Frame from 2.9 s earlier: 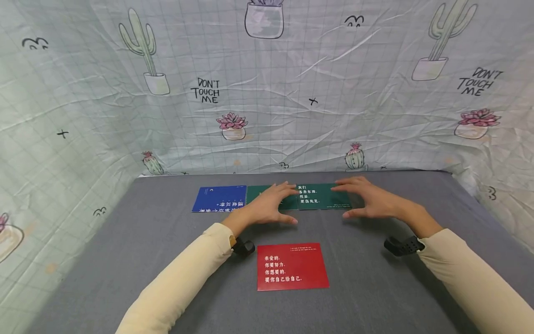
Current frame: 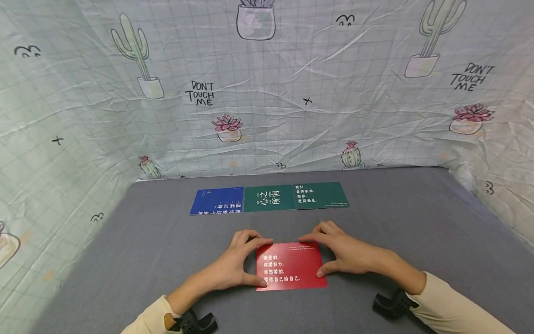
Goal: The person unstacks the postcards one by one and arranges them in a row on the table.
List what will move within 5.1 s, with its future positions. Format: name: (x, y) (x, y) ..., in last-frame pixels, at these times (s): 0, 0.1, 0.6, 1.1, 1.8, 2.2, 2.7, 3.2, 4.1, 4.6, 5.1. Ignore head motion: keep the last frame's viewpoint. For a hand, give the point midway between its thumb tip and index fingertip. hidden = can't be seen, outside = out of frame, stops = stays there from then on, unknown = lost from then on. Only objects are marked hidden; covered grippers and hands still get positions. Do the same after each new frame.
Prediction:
red postcard with white text: (291, 265) (291, 265) (291, 264) (290, 264) (298, 248) (300, 241) (311, 229) (323, 218) (348, 199) (357, 199) (363, 195)
left hand: (269, 264) (269, 265) (273, 269) (272, 267) (279, 253) (282, 247) (292, 234) (301, 224) (324, 205) (332, 204) (338, 199)
right hand: (306, 259) (306, 259) (306, 259) (307, 260) (313, 252) (316, 247) (328, 233) (341, 222) (364, 204) (373, 201) (379, 197)

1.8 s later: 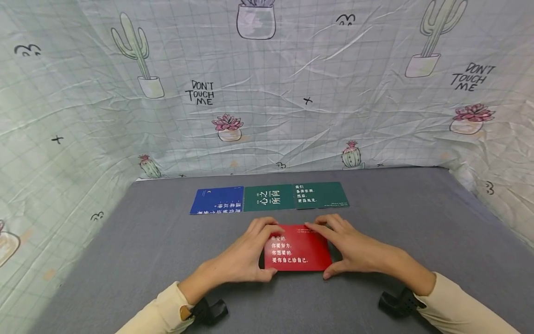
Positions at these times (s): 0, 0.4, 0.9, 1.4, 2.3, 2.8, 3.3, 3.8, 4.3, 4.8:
red postcard with white text: (298, 248) (300, 241) (311, 228) (323, 218) (348, 199) (357, 199) (363, 195) (364, 194) (367, 193) (372, 191)
left hand: (279, 253) (282, 247) (292, 234) (301, 224) (324, 205) (332, 204) (338, 199) (339, 198) (344, 197) (350, 194)
right hand: (313, 251) (316, 247) (328, 233) (341, 222) (364, 204) (373, 201) (379, 197) (380, 195) (383, 196) (387, 194)

